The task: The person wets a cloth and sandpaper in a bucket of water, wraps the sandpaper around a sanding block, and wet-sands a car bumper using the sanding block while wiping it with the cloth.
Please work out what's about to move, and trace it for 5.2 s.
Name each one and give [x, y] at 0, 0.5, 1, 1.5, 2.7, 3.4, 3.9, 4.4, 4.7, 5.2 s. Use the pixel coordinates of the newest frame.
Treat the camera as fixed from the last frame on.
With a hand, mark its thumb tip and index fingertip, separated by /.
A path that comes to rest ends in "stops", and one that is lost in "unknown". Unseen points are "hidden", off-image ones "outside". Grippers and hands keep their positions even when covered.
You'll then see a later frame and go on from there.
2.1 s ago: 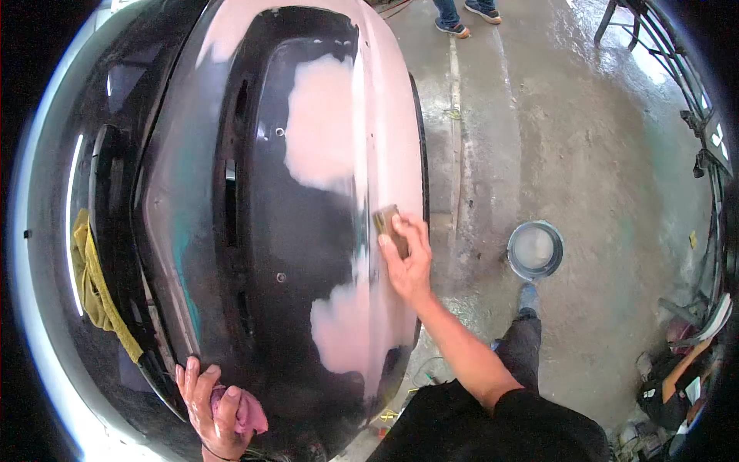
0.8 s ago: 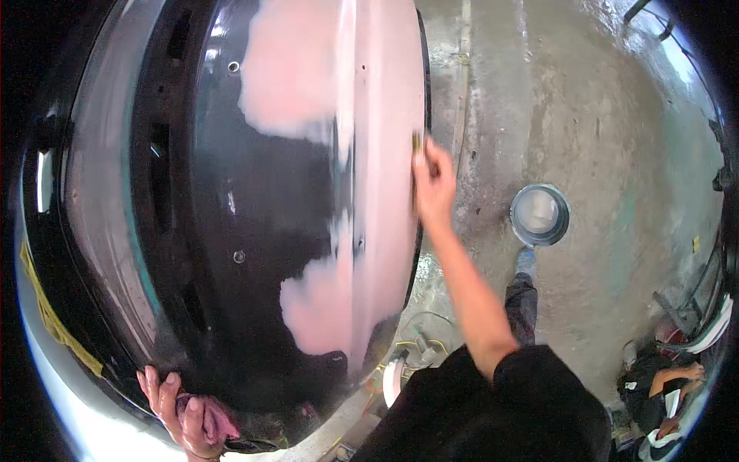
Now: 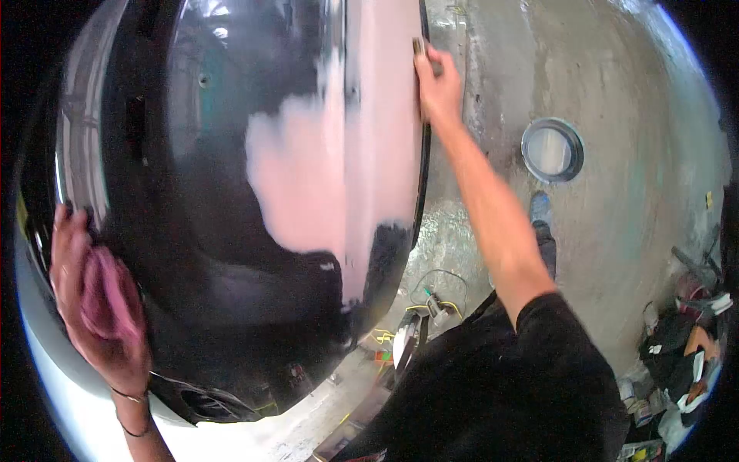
wooden sanding block: [421, 60] [418, 159] [397, 99] outside [383, 6] [424, 18] [539, 203] [557, 365] [460, 444] outside
pink cloth: [111, 298] [99, 278] [105, 289] [114, 298] [105, 302] [99, 298] [61, 337] [460, 414] [454, 445] outside
left hand: [104, 272]/[78, 230] [115, 278]/[76, 241] [117, 282]/[75, 241] [113, 283]/[80, 234] [125, 294]/[87, 249] [105, 280]/[75, 238] unknown
right hand: [420, 77]/[424, 71] [415, 179]/[423, 162] [394, 136]/[402, 106] [384, 16]/outside [380, 6]/outside [418, 27]/[425, 17] [537, 141]/[520, 127] [546, 360]/[527, 352] [440, 440]/[440, 440] outside/[413, 459]

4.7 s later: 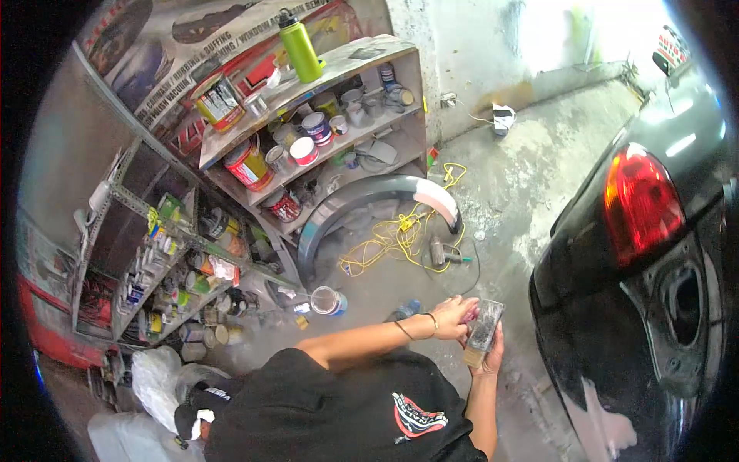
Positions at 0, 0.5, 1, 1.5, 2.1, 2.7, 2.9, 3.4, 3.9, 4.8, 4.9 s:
wooden sanding block: [483, 331] [448, 259] [427, 236] [431, 246] [436, 250] [473, 316] [450, 335] [466, 367] [478, 391] [500, 380] [498, 379]
pink cloth: [471, 315] [428, 250] [407, 226] [411, 232] [420, 233] [473, 290] [457, 312] [472, 349] [486, 376] [498, 376] [499, 376]
dark gray sandpaper sheet: hidden [279, 71] [279, 67] [270, 56] [271, 52] [484, 214] [461, 233] [379, 250] [496, 320] [499, 374] [498, 373]
left hand: [461, 329]/[476, 298] [414, 239]/[423, 217] [283, 79]/[283, 74] [262, 62]/[261, 64] [264, 58]/[264, 58] [480, 212]/[485, 197] [462, 233]/[466, 221] [384, 253]/[386, 242] [493, 324]/[492, 325] [496, 372]/[498, 369] [495, 373]/[497, 369]
right hand: [502, 326]/[489, 312] [461, 243]/[441, 237] [442, 221]/[427, 218] [447, 234]/[432, 230] [454, 239]/[441, 229] [488, 324]/[489, 306] [461, 345]/[468, 332] [475, 376]/[479, 363] [489, 399]/[490, 390] [503, 379]/[502, 381] [501, 377]/[501, 380]

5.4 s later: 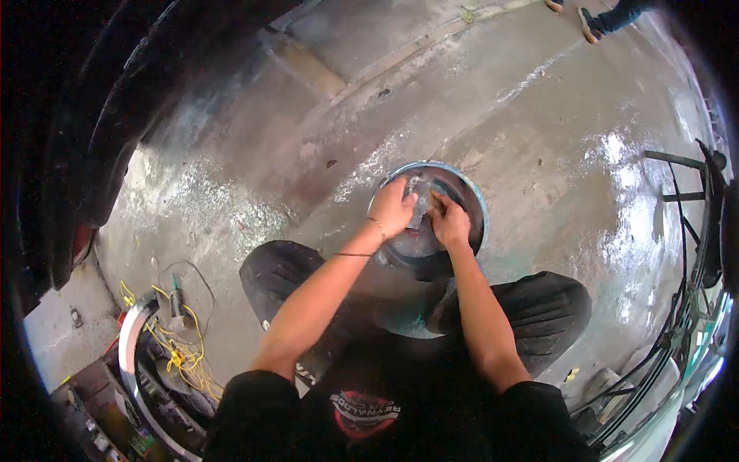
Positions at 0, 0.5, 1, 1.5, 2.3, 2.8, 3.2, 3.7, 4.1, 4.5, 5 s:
wooden sanding block: [436, 208] [450, 214] [448, 217] [429, 211] [391, 199] [378, 182] [362, 181] [371, 180] [379, 190] [408, 212] [410, 187]
dark gray sandpaper sheet: [417, 199] [398, 185] [384, 187] [400, 195] [378, 179] [363, 172] [347, 172] [358, 166] [360, 172] [398, 192] [404, 171]
left hand: [414, 198]/[408, 184] [392, 169]/[405, 167] [371, 169]/[391, 171] [389, 176]/[411, 175] [360, 171]/[394, 161] [341, 176]/[374, 145] [317, 186]/[359, 141] [341, 183]/[388, 156] [355, 187]/[385, 157] [397, 189]/[403, 178] [396, 183]/[412, 156]
right hand: [430, 210]/[435, 194] [447, 210]/[450, 188] [438, 201]/[455, 187] [416, 200]/[428, 192] [387, 217]/[395, 167] [372, 200]/[384, 164] [359, 209]/[367, 169] [362, 204]/[375, 168] [370, 223]/[377, 179] [405, 208]/[406, 187] [409, 217]/[420, 180]

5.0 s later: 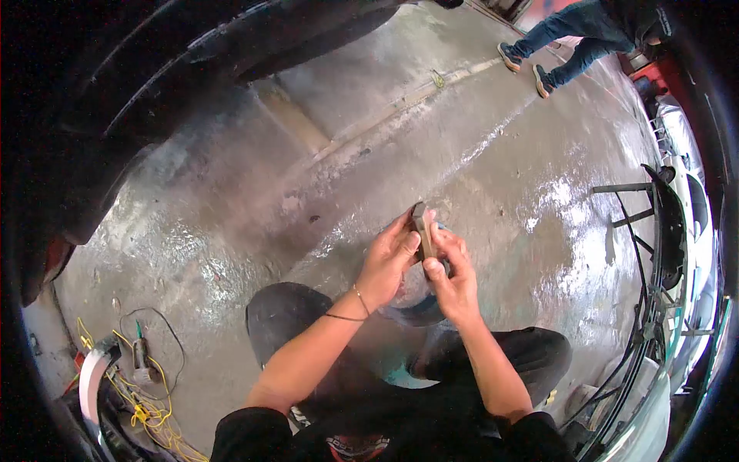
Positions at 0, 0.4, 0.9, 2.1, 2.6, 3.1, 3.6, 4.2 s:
wooden sanding block: [425, 237] [420, 235] [417, 235] [358, 240] [403, 249] hidden hidden hidden
dark gray sandpaper sheet: [419, 223] [415, 218] [410, 223] [356, 228] [407, 235] hidden hidden hidden
left hand: [417, 233]/[423, 210] [412, 236]/[410, 196] [414, 236]/[413, 200] [341, 214]/[361, 206] [407, 214]/[410, 205] unknown
right hand: [424, 263]/[432, 230] [420, 258]/[428, 227] [417, 264]/[423, 233] [407, 252]/[401, 257] [426, 210]/[424, 200] [406, 217]/[406, 202] [399, 233]/[400, 220] [399, 234]/[399, 222]

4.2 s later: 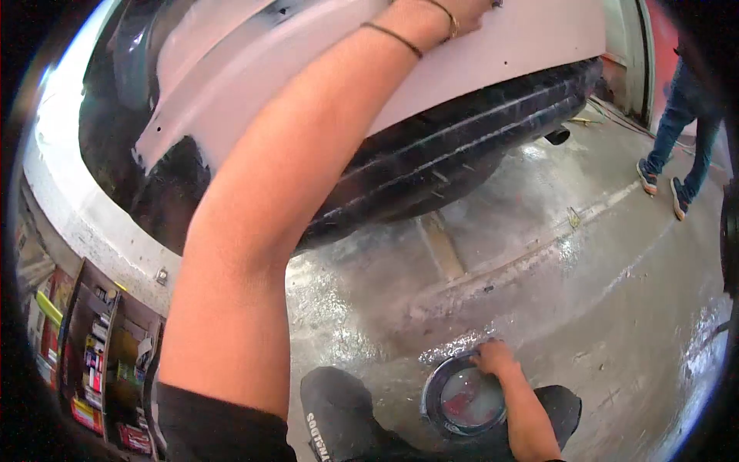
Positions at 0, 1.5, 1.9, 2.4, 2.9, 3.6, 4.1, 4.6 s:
wooden sanding block: hidden [203, 215] [315, 151] [360, 124] [262, 166] [445, 59] [212, 216] [241, 156]
dark gray sandpaper sheet: [494, 5] [214, 203] [329, 131] [377, 105] [303, 153] [262, 186] [239, 207] [280, 146]
left hand: outside [220, 215]/[231, 199] [350, 164]/[369, 144] [391, 143]/[414, 126] [284, 176]/[321, 160] [476, 93]/[502, 86] [238, 226]/[259, 208] [277, 165]/[306, 146]

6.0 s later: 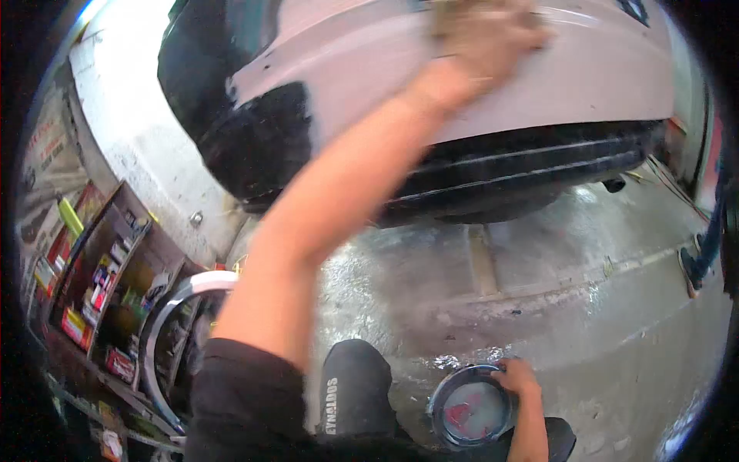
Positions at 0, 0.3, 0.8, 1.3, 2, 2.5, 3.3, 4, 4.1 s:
wooden sanding block: [479, 21] [279, 87] [335, 109] [415, 77] [357, 148] [411, 128] [406, 88] [582, 51] [569, 53]
dark gray sandpaper sheet: hidden [299, 78] [363, 99] [464, 76] [393, 156] [449, 141] [442, 108] [612, 100] [627, 102]
left hand: [506, 42]/[530, 38] [303, 101]/[318, 83] [349, 122]/[375, 109] [434, 98]/[468, 88] [377, 161]/[417, 162] [420, 145]/[463, 153] [427, 117]/[463, 118] [599, 94]/[609, 96] [622, 102]/[625, 100]

